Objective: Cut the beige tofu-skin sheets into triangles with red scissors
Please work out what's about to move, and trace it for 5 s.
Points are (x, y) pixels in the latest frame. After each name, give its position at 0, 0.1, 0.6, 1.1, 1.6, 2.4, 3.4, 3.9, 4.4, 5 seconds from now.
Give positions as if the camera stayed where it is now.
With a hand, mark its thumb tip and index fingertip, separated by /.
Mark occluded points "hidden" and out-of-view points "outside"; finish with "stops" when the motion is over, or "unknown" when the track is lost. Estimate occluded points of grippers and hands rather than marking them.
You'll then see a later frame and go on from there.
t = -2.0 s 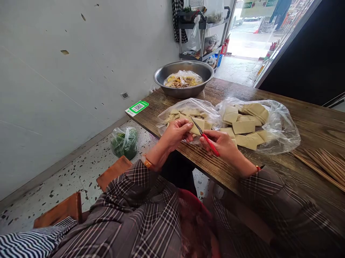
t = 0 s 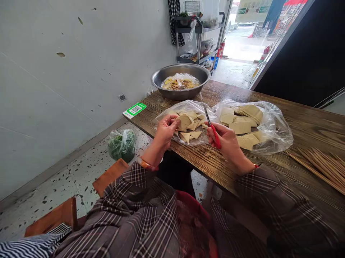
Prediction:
red-handled scissors: (212, 128) (212, 128) (209, 128) (212, 127) (216, 123) (202, 140) (204, 139) (203, 140) (204, 139) (224, 121)
beige tofu-skin piece: (184, 122) (185, 122) (197, 132) (200, 132) (194, 128) (184, 117) (191, 123) (191, 125) (194, 128) hidden
left hand: (183, 120)/(179, 120) (183, 120)/(179, 121) (197, 128)/(193, 126) (197, 132)/(196, 127) (197, 131)/(188, 127) (186, 120)/(179, 119) (195, 127)/(187, 125) (191, 121)/(187, 126) (195, 123)/(190, 128) (185, 121)/(184, 115)
right hand: (206, 128)/(203, 123) (205, 129)/(202, 124) (206, 129)/(201, 127) (204, 131)/(205, 122) (208, 127)/(207, 119) (194, 142)/(192, 136) (195, 141)/(193, 135) (194, 143)/(193, 137) (195, 140)/(196, 141) (217, 120)/(214, 117)

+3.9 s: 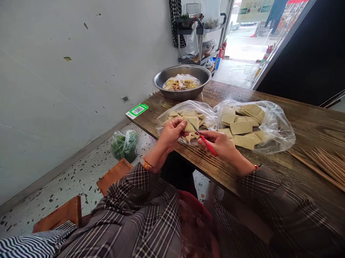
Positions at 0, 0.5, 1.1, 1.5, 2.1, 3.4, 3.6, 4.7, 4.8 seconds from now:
red-handled scissors: (204, 139) (205, 138) (224, 120) (250, 103) (241, 107) (209, 160) (204, 163) (199, 154) (200, 154)
beige tofu-skin sheet: (225, 133) (225, 133) (225, 133) (225, 133) (229, 136) (183, 129) (184, 133) (182, 135) (182, 136)
left hand: (191, 120)/(187, 125) (196, 122)/(191, 127) (186, 120)/(185, 114) (220, 137)/(222, 136) (229, 148)/(228, 139) (186, 131)/(188, 123) (189, 139)/(190, 124) (186, 140)/(192, 126) (186, 140)/(192, 126)
right hand: (195, 142)/(194, 137) (196, 139)/(197, 140) (217, 119)/(214, 116) (245, 99)/(238, 99) (237, 104)/(229, 103) (203, 164)/(202, 153) (199, 167)/(200, 155) (190, 154)/(199, 151) (190, 154)/(199, 151)

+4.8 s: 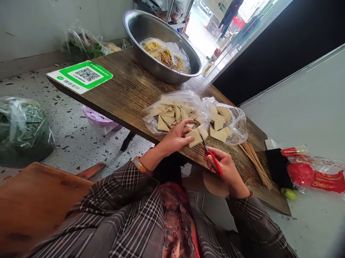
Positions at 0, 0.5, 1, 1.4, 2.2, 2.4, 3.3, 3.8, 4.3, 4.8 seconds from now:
red-handled scissors: (209, 153) (207, 150) (210, 140) (209, 148) (206, 144) (206, 145) (205, 146) (206, 146) (205, 145) (203, 143)
beige tofu-skin sheet: (197, 136) (195, 138) (196, 132) (194, 126) (190, 127) (189, 125) (192, 127) (191, 127) (192, 129) (193, 130)
left hand: (196, 140)/(196, 123) (196, 141)/(195, 121) (198, 136)/(194, 124) (195, 130)/(188, 117) (195, 131)/(191, 125) (195, 130)/(191, 126) (196, 131)/(190, 134) (195, 133)/(190, 136) (195, 135)/(190, 139) (196, 129)/(191, 135)
right hand: (205, 155)/(200, 149) (203, 154)/(199, 148) (207, 142)/(203, 138) (205, 152)/(201, 142) (200, 146)/(197, 138) (201, 149)/(198, 140) (200, 149)/(195, 141) (200, 150)/(196, 142) (199, 149)/(195, 141) (197, 148)/(194, 139)

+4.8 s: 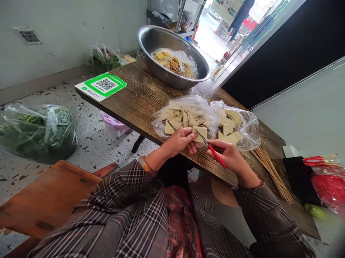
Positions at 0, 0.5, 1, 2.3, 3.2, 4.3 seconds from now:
red-handled scissors: (211, 148) (210, 147) (223, 139) (229, 154) (215, 154) (212, 147)
left hand: (203, 133)/(198, 140) (202, 134)/(198, 141) (198, 130)/(196, 133) (205, 132)/(206, 134) (204, 130)/(198, 131) (202, 132)/(198, 136)
right hand: (204, 153)/(201, 144) (202, 151)/(201, 145) (217, 140)/(214, 134) (226, 155)/(222, 147) (209, 156)/(205, 147) (206, 150)/(201, 143)

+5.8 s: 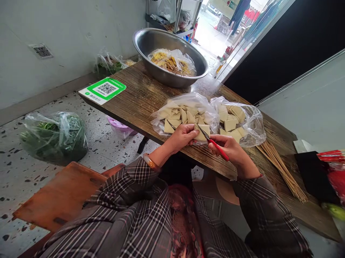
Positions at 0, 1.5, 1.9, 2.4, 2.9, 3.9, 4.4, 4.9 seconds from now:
red-handled scissors: (212, 142) (243, 153) (243, 153) (247, 153) (241, 154) (220, 149) (221, 151) (219, 147)
beige tofu-skin sheet: (231, 135) (231, 135) (232, 134) (228, 126) (230, 126) (210, 131) (205, 135) (203, 137)
left hand: (202, 132)/(198, 137) (228, 133)/(228, 133) (227, 135)/(225, 134) (228, 132)/(228, 132) (229, 130)/(225, 130) (210, 137)/(209, 136) (208, 136)/(208, 137) (208, 137)/(206, 139)
right hand: (206, 147)/(204, 144) (243, 152)/(235, 145) (242, 153)/(235, 146) (247, 153)/(238, 147) (240, 155)/(233, 146) (214, 155)/(210, 145) (213, 156)/(211, 147) (212, 152)/(210, 143)

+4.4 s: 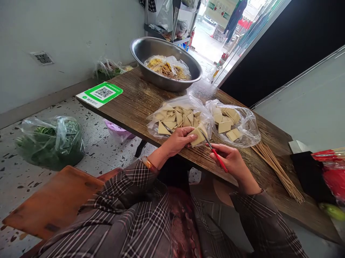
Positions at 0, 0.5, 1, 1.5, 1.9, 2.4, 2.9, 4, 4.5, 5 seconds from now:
red-handled scissors: (214, 151) (212, 148) (215, 148) (211, 151) (208, 149) (209, 150) (210, 150) (210, 149) (209, 147) (207, 144)
beige tofu-skin sheet: (198, 135) (196, 138) (193, 130) (193, 127) (194, 127) (194, 128) (194, 128) (196, 131) (197, 134) (196, 134)
left hand: (201, 136)/(201, 138) (201, 138)/(200, 140) (196, 128)/(195, 130) (197, 129)/(193, 126) (197, 130)/(191, 128) (197, 130)/(191, 128) (198, 130)/(192, 129) (197, 129)/(194, 134) (199, 131)/(195, 138) (200, 132)/(195, 137)
right hand: (207, 156)/(205, 147) (205, 153)/(204, 144) (209, 150)/(206, 142) (204, 154)/(203, 145) (201, 153)/(199, 145) (203, 153)/(199, 146) (202, 154)/(200, 147) (202, 153)/(201, 145) (201, 151)/(201, 145) (199, 147)/(201, 147)

